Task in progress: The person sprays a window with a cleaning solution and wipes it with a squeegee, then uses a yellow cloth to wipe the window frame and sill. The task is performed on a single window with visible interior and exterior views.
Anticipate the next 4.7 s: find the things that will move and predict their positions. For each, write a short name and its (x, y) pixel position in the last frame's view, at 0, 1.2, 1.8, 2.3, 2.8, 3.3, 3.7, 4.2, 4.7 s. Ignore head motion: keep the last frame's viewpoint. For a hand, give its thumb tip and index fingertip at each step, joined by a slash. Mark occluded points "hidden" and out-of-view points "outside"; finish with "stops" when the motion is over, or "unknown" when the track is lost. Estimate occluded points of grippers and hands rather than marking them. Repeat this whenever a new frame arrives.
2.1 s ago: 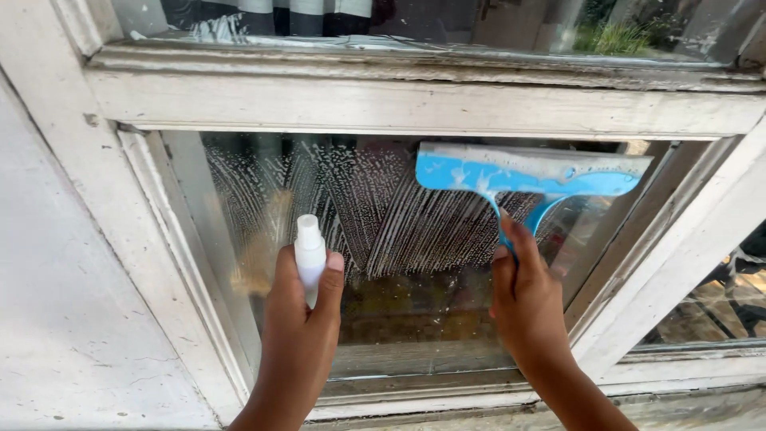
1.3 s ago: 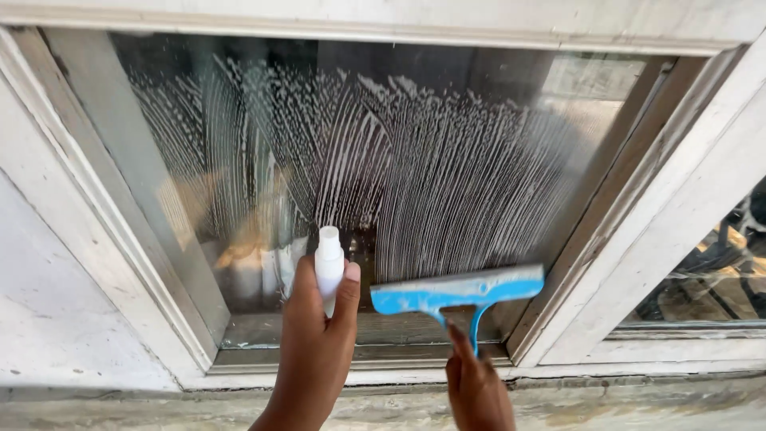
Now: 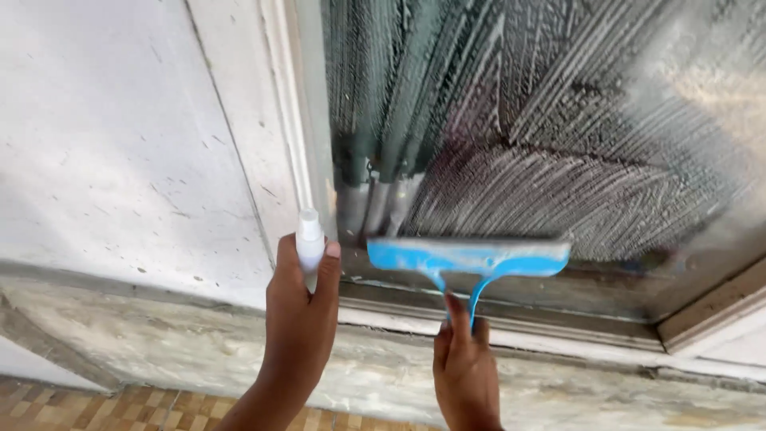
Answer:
small white spray bottle: (310, 251) (317, 291) (305, 293) (305, 285) (330, 270) (401, 282) (453, 290) (471, 282) (472, 246)
blue squeegee: (467, 267) (418, 224) (401, 238) (398, 244) (405, 228) (471, 225) (548, 237) (695, 250) (579, 259)
left hand: (335, 251)/(331, 251) (337, 294)/(339, 298) (328, 292)/(329, 296) (330, 286)/(330, 287) (353, 273)/(351, 274) (428, 283)/(421, 284) (481, 292)/(468, 289) (501, 284)/(487, 280) (507, 255)/(493, 247)
right hand: (443, 330)/(448, 296) (439, 275)/(423, 257) (445, 270)/(419, 256) (459, 284)/(421, 259) (484, 273)/(426, 242) (532, 271)/(501, 245) (614, 279)/(589, 265) (702, 327)/(701, 291) (552, 283)/(518, 279)

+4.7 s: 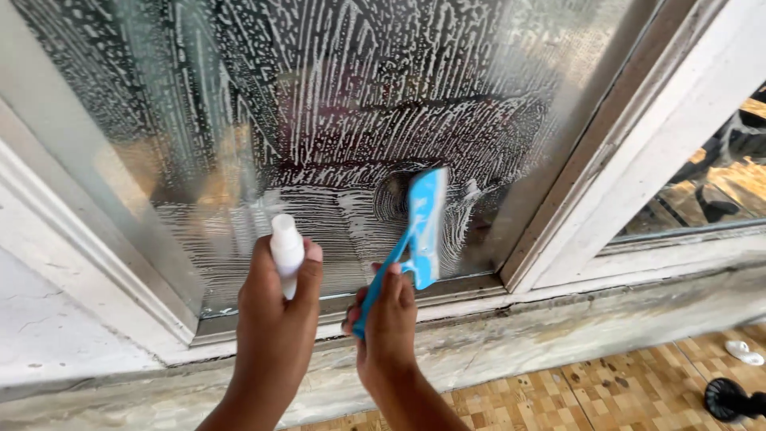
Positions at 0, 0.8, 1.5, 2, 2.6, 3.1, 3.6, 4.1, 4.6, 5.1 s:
small white spray bottle: (287, 257) (305, 254) (329, 261) (332, 265) (334, 248) (314, 253) (314, 250) (318, 247) (319, 260) (306, 276)
blue squeegee: (419, 237) (471, 231) (505, 230) (473, 238) (516, 225) (506, 129) (523, 100) (505, 102) (459, 249) (437, 299)
left hand: (320, 258)/(313, 252) (336, 253)/(331, 247) (359, 259)/(354, 257) (362, 265)/(355, 261) (369, 246)/(359, 244) (349, 249)/(339, 245) (347, 249)/(336, 242) (349, 245)/(341, 238) (351, 258)/(338, 251) (337, 276)/(328, 268)
right hand: (399, 265)/(373, 269) (452, 242)/(426, 245) (490, 239)/(460, 245) (483, 288)/(478, 280) (520, 281)/(544, 274) (487, 198)/(514, 191) (506, 171)/(532, 159) (491, 170)/(503, 174) (450, 296)/(469, 298) (431, 337)/(447, 354)

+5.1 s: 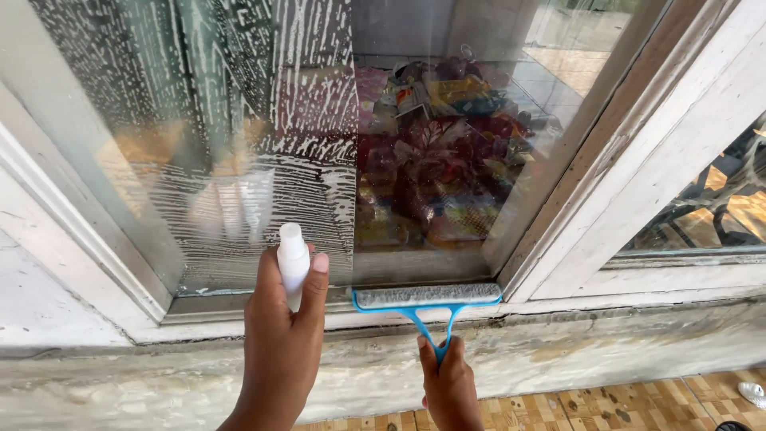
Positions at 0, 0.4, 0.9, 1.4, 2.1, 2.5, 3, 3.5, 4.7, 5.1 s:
small white spray bottle: (293, 266) (261, 270) (186, 245) (157, 245) (166, 248) (157, 262) (147, 278) (74, 214) (101, 278) (115, 288)
blue squeegee: (430, 305) (415, 276) (337, 126) (324, 120) (331, 218) (351, 281) (344, 313) (272, 131) (313, 305) (303, 323)
left hand: (324, 267)/(316, 261) (293, 269)/(282, 259) (214, 241)/(218, 238) (180, 240)/(190, 235) (189, 245)/(198, 241) (181, 258)/(190, 256) (171, 273)/(181, 267) (99, 208)/(120, 211) (125, 271)/(140, 275) (141, 284)/(150, 288)
right hand: (420, 342)/(437, 361) (407, 323)/(429, 337) (319, 196)/(347, 211) (307, 189)/(329, 203) (313, 273)/(339, 279) (333, 326)/(351, 338) (331, 356)/(352, 374) (244, 195)/(272, 218) (295, 355)/(322, 361) (285, 360)/(314, 372)

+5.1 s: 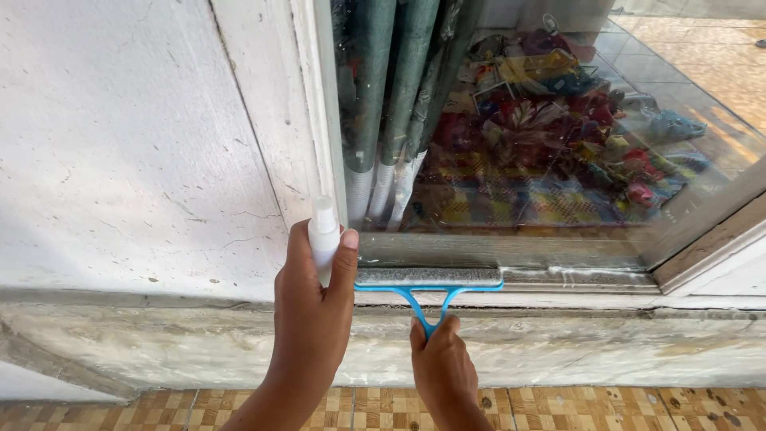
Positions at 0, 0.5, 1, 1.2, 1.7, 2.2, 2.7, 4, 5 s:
small white spray bottle: (324, 241) (433, 228) (514, 282) (526, 299) (592, 300) outside hidden hidden outside
blue squeegee: (430, 287) (518, 269) (532, 278) (559, 343) (589, 299) outside outside hidden outside
left hand: (354, 239)/(348, 243) (431, 227)/(416, 224) (483, 258)/(458, 263) (488, 281)/(468, 284) (530, 286)/(506, 286) (710, 276)/(671, 285) outside outside outside
right hand: (416, 321)/(439, 335) (506, 295)/(521, 320) (512, 300)/(527, 317) (541, 361)/(562, 389) (566, 314)/(580, 348) (760, 307)/(752, 352) outside unknown

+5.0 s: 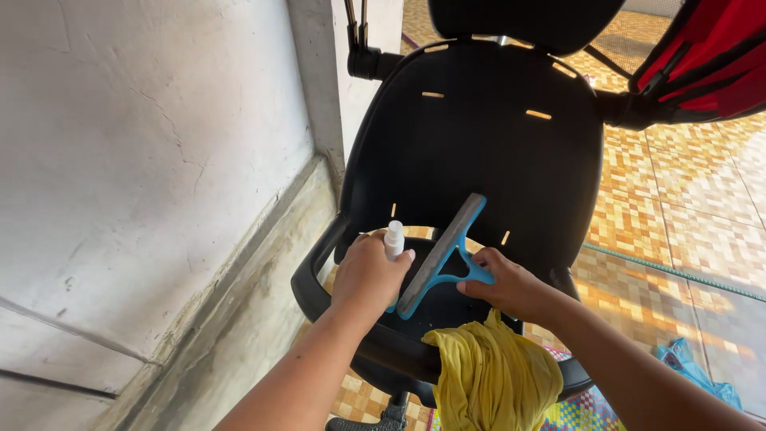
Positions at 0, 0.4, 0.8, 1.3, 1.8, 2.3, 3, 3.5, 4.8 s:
small white spray bottle: (393, 251) (413, 248) (422, 247) (435, 251) (435, 273) (454, 304) (454, 304) hidden hidden
blue squeegee: (449, 259) (446, 276) (449, 286) (442, 304) (438, 317) (459, 323) (459, 323) (459, 323) hidden
left hand: (413, 256)/(391, 245) (422, 255)/(405, 244) (427, 260)/(409, 246) (416, 264)/(406, 246) (416, 255)/(409, 238) (421, 268)/(413, 251) (224, 302)/(230, 197) unknown
right hand: (460, 286)/(473, 265) (466, 313)/(472, 284) (470, 309)/(475, 278) (467, 304)/(476, 277) (466, 304)/(473, 269) (438, 326)/(461, 311) (277, 97)/(290, 104) unknown

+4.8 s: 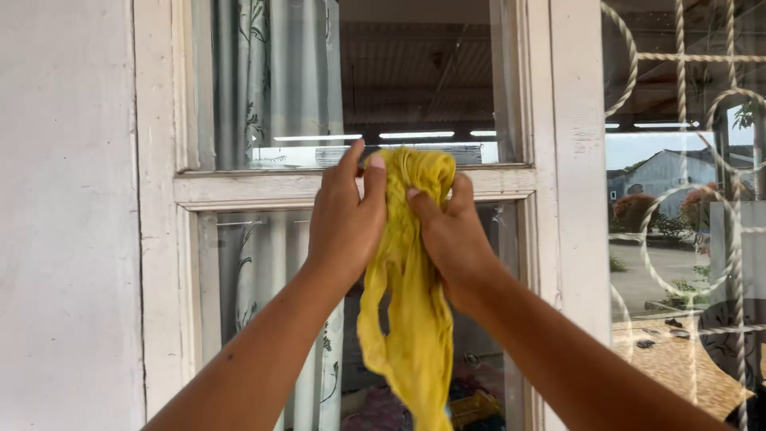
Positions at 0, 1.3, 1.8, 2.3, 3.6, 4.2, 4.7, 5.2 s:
yellow cloth: (407, 269) (496, 211) (316, 231) (263, 224) (400, 221) (520, 222) (512, 226) (369, 235)
left hand: (380, 162)/(362, 146) (279, 164)/(203, 113) (271, 194)/(200, 126) (214, 191)/(161, 111) (229, 209)/(212, 151) (261, 168)/(237, 126) (228, 173)/(206, 153) (225, 178)/(218, 155)
right hand: (412, 189)/(427, 178) (462, 129)/(457, 119) (287, 132)/(290, 127) (245, 132)/(236, 119) (394, 160)/(385, 152) (505, 135)/(503, 112) (492, 136)/(490, 130) (345, 138)/(346, 131)

